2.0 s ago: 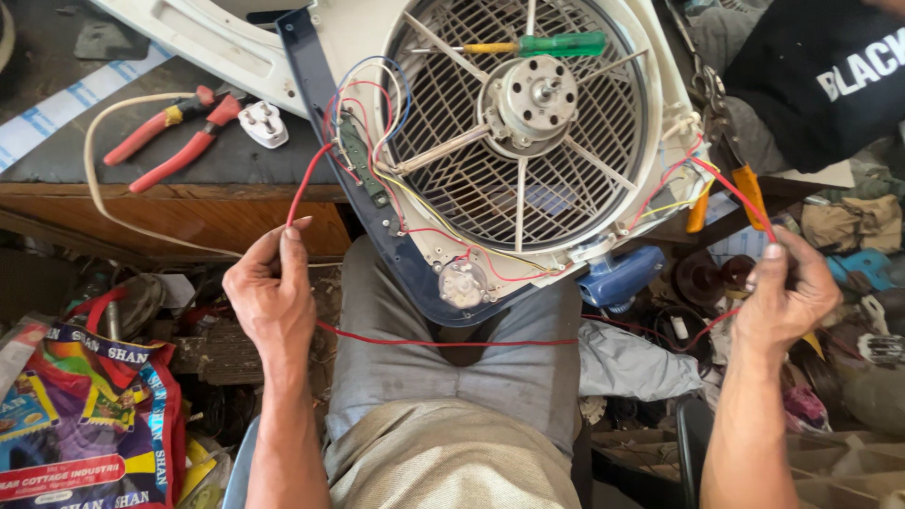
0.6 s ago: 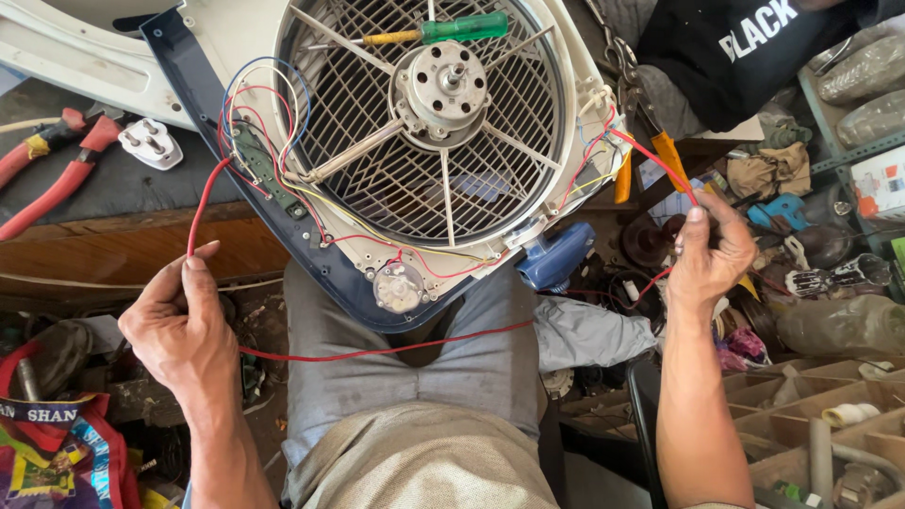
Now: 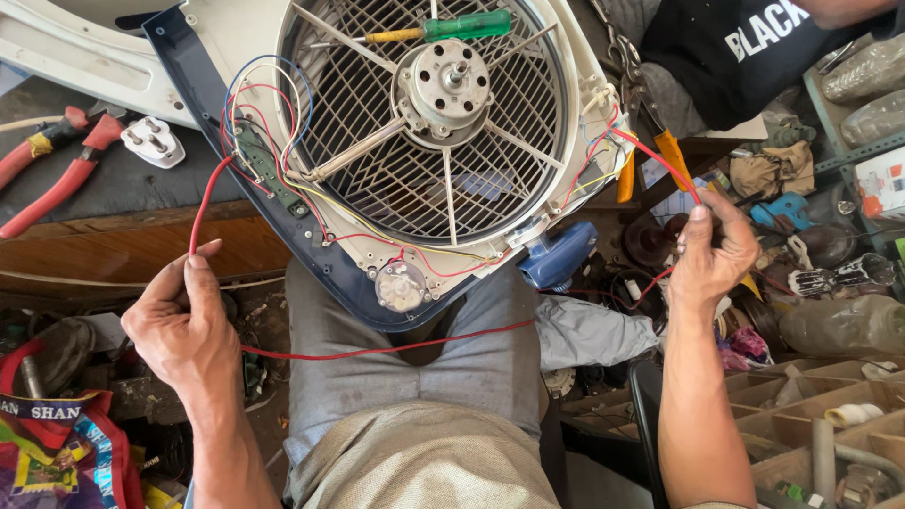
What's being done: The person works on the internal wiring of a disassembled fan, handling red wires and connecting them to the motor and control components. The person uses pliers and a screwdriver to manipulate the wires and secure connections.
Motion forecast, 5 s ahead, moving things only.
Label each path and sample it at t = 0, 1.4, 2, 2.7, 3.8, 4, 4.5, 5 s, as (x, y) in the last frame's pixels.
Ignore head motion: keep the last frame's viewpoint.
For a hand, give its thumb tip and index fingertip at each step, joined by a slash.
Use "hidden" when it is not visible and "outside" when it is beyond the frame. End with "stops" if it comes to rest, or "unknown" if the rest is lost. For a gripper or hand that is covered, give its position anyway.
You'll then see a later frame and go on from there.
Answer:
red test lead wire: (194, 242) (205, 241) (213, 237) (215, 238) (214, 245) (215, 247) (224, 244) (217, 247)
red test lead wire: (693, 194) (698, 194) (719, 204) (711, 200) stops
left hand: (192, 255)/(208, 241) (205, 251)/(218, 240) (211, 248)/(224, 235) (213, 248)/(227, 238) (214, 257)/(227, 247) (215, 259)/(228, 248) (223, 256)/(234, 247) (216, 259)/(229, 249)
right hand: (697, 209)/(700, 197) (703, 208)/(703, 196) (725, 214)/(725, 203) (715, 212)/(716, 201) (714, 216)/(710, 207) stops

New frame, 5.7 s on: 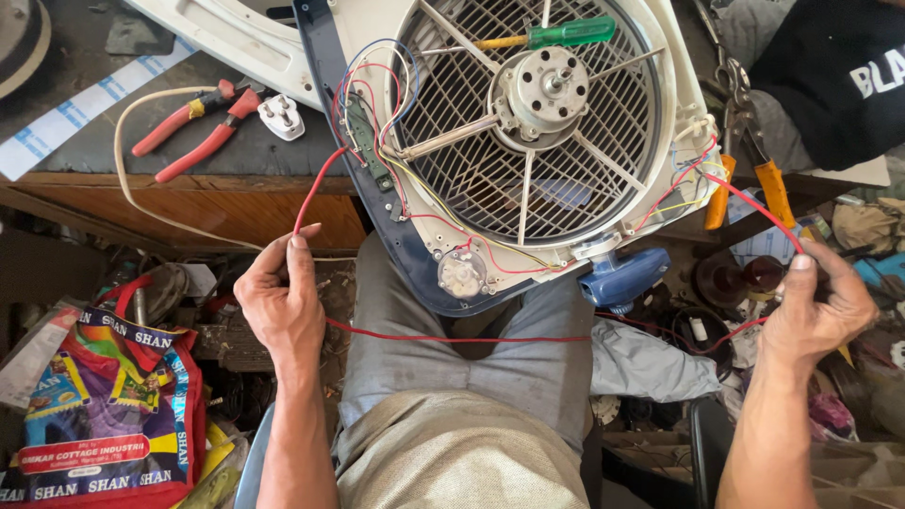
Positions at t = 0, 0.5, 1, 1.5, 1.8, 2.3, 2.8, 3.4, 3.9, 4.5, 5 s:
right hand: (799, 261)/(798, 250) (796, 260)/(795, 251) (793, 261)/(792, 256) (794, 260)/(793, 254) (792, 259)/(790, 254) (798, 262)/(801, 251) (812, 267)/(817, 254) (795, 252)/(798, 241) stops

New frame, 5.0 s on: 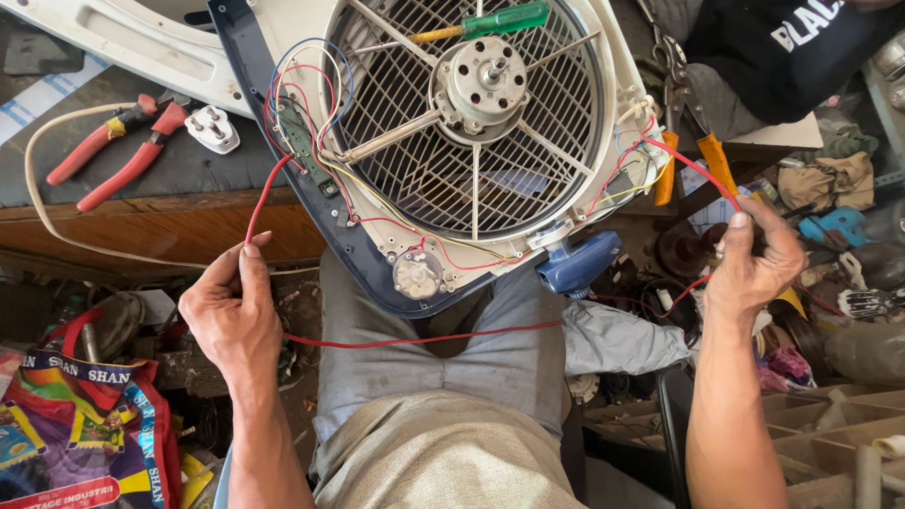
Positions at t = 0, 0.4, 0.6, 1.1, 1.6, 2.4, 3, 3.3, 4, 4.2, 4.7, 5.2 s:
red test lead wire: (250, 232) (249, 232) (250, 233) (250, 233) (253, 236) (253, 238) (234, 291) (260, 306) (122, 248) (79, 210) (107, 183) (134, 192)
red test lead wire: (734, 202) (733, 203) (733, 203) (733, 202) (733, 199) (737, 201) (708, 233) (464, 325) (525, 215) (509, 216) (434, 246) (391, 266)
left hand: (249, 244)/(258, 235) (247, 244)/(257, 235) (248, 244)/(258, 234) (249, 243)/(259, 234) (253, 249)/(261, 238) (252, 250)/(263, 241) (241, 320)/(278, 309) (271, 341)/(299, 315) (124, 266)/(148, 241) (79, 220)/(107, 200) (97, 192)/(120, 187) (123, 200)/(138, 193)
right hand: (738, 215)/(739, 204) (737, 215)/(740, 205) (737, 216)/(742, 205) (737, 214)/(740, 204) (738, 212)/(738, 206) (743, 217)/(738, 212) (709, 270)/(706, 254) (493, 362)/(491, 348) (524, 259)/(538, 209) (504, 259)/(519, 215) (433, 284)/(448, 229) (398, 301)/(400, 263)

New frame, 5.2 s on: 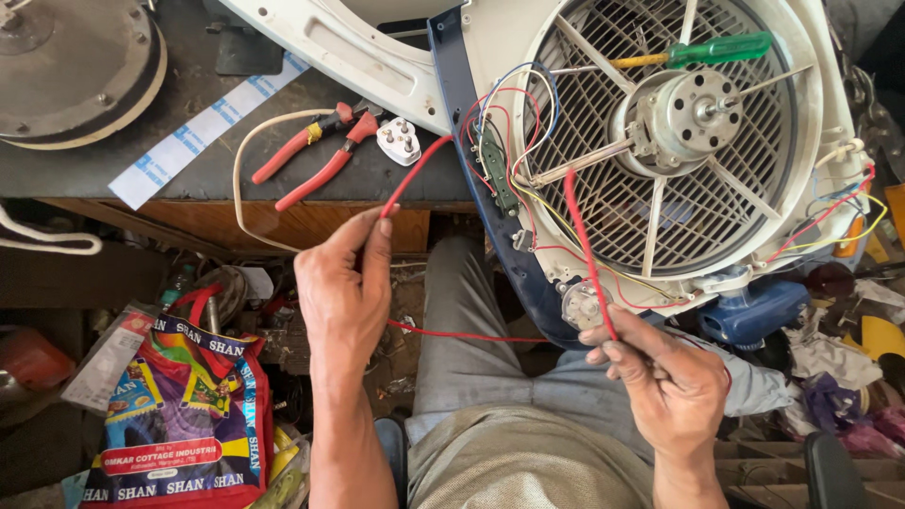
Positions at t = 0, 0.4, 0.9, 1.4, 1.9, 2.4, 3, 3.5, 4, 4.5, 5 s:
red test lead wire: (387, 209) (388, 220) (408, 263) (398, 267) (401, 269) (402, 271) (408, 276) (410, 277) (413, 277) (402, 278) (405, 270)
red test lead wire: (604, 310) (637, 300) (409, 283) (406, 279) (407, 280) (412, 285) (421, 289) (421, 289) (427, 293) (434, 303) (612, 274)
blue and white fan wires: (554, 93) (554, 93) (554, 93) (554, 93) (544, 101) (564, 117) (526, 126) (549, 95) stops
left hand: (382, 217)/(385, 209) (380, 231)/(385, 220) (426, 312)/(430, 283) (415, 300)/(424, 270) (420, 302)/(429, 272) (419, 303)/(428, 272) (424, 304)/(432, 272) (427, 303)/(435, 273) (432, 303)/(437, 273) (419, 306)/(428, 273) (409, 287)/(425, 252)
right hand: (609, 347)/(615, 309) (633, 333)/(646, 296) (445, 337)/(445, 306) (558, 187)/(569, 148) (524, 137)/(533, 98) (543, 152)/(541, 135) (535, 137)/(521, 136) (552, 122)/(551, 71) (458, 339)/(467, 313) (455, 318)/(456, 283) (614, 297)/(624, 257)

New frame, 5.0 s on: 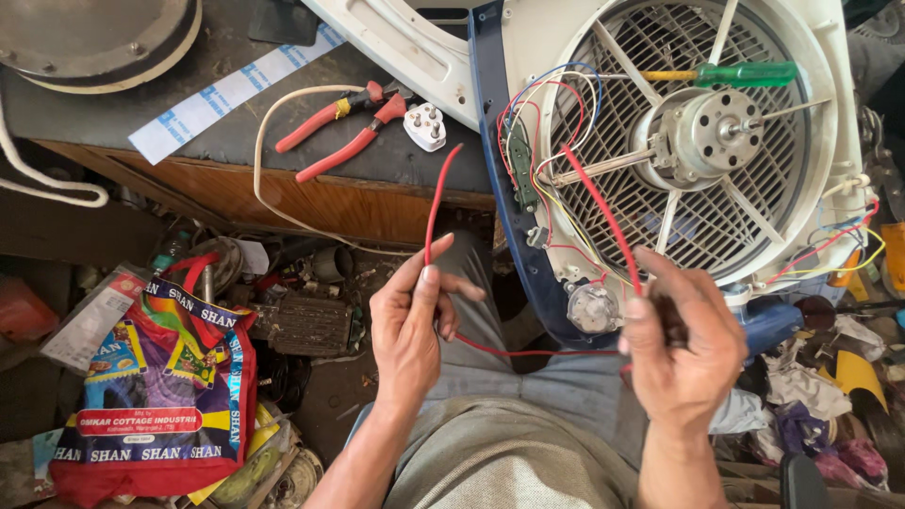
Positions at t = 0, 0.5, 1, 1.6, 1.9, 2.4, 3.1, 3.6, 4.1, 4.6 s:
red test lead wire: (428, 250) (454, 232) (451, 228) (452, 226) (452, 226) (451, 224) (452, 223) (451, 220) (444, 216) (444, 217)
red test lead wire: (633, 273) (594, 260) (573, 255) stops
left hand: (430, 267)/(448, 236) (453, 245)/(465, 225) (450, 240)/(460, 220) (452, 239)/(459, 219) unknown
right hand: (633, 296)/(647, 258) (602, 293)/(607, 253) (581, 284)/(581, 244) stops

